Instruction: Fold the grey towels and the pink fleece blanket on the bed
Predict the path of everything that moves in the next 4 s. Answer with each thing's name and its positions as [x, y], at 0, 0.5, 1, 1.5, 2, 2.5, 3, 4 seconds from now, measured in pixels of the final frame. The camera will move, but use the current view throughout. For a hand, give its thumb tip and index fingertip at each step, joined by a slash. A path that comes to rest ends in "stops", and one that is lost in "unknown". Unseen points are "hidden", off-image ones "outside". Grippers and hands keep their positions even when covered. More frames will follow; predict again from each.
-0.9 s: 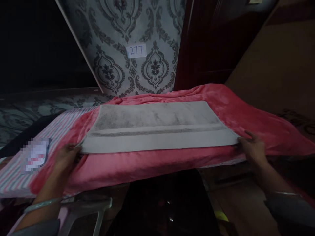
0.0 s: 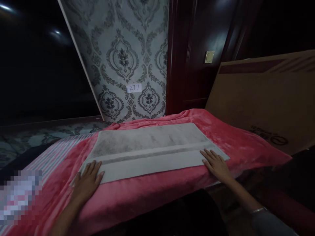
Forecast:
left hand: [99, 169]/[99, 161] [147, 153]/[150, 150] [146, 142]/[147, 138] [131, 139]/[133, 138] [131, 132]/[130, 131] [135, 130]/[134, 131] [139, 129]/[137, 128] [186, 172]/[192, 162]
right hand: [204, 159]/[200, 152] [168, 151]/[163, 148] [160, 141]/[155, 138] [173, 136]/[170, 134] [176, 128]/[175, 125] [172, 124]/[173, 126] [176, 127]/[175, 125] [217, 145]/[213, 141]

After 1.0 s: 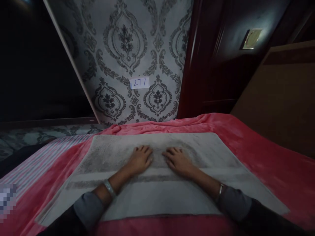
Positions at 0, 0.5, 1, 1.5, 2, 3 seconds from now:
grey towel with a striped border: [157, 164] [157, 164] [157, 164] [163, 161] [162, 163] [151, 160]
left hand: [150, 156]/[151, 150] [132, 149]/[135, 146] [133, 138]/[132, 136] [138, 135]/[137, 135] [142, 135]/[141, 133] [208, 221]/[218, 204]
right hand: [168, 158]/[162, 151] [187, 150]/[183, 145] [191, 137]/[189, 133] [186, 132]/[187, 134] [191, 136]/[189, 133] [259, 178]/[250, 168]

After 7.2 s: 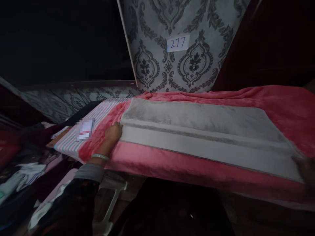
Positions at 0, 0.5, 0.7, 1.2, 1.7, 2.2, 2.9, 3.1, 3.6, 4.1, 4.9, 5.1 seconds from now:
grey towel with a striped border: [190, 127] [188, 126] [187, 127] [188, 121] [172, 117] [170, 114] [168, 107] [168, 109] [179, 117] [187, 121] stops
left hand: [121, 126]/[117, 127] [120, 126]/[117, 127] [122, 125]/[119, 126] [121, 122]/[119, 124] [120, 124]/[120, 123] [122, 125]/[120, 123] [120, 125]/[120, 123] [120, 125]/[120, 123] [120, 123]/[118, 122] [148, 126]/[149, 117] [153, 106]/[151, 103] [163, 108]/[161, 103]

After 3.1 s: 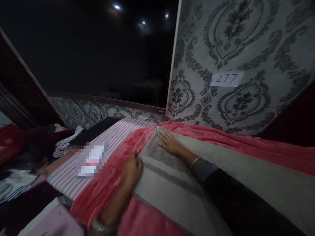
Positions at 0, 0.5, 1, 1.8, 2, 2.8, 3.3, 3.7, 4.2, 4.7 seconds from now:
grey towel with a striped border: [234, 174] [268, 204] [270, 204] [270, 204] [270, 204] [270, 204] [294, 199] [307, 209] [312, 219] outside
left hand: [139, 160]/[139, 156] [140, 157]/[138, 154] [180, 175]/[180, 158] [184, 140]/[179, 134] [199, 147]/[193, 139] [201, 145]/[199, 137] [212, 144]/[203, 135] [212, 143]/[203, 136] [265, 224]/[267, 203] [266, 227]/[266, 207]
right hand: [159, 145]/[158, 136] [202, 184]/[194, 166] [211, 229]/[199, 199] [211, 234]/[199, 197] [221, 231]/[208, 194] outside outside outside outside outside

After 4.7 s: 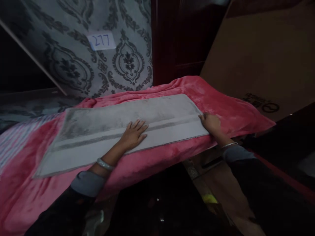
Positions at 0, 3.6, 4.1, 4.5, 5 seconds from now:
grey towel with a striped border: [130, 126] [139, 126] [139, 124] [141, 129] [134, 125]
left hand: [145, 135]/[147, 126] [63, 131]/[60, 134] [67, 115]/[68, 118] [69, 112]/[63, 110] [132, 117]/[133, 110]

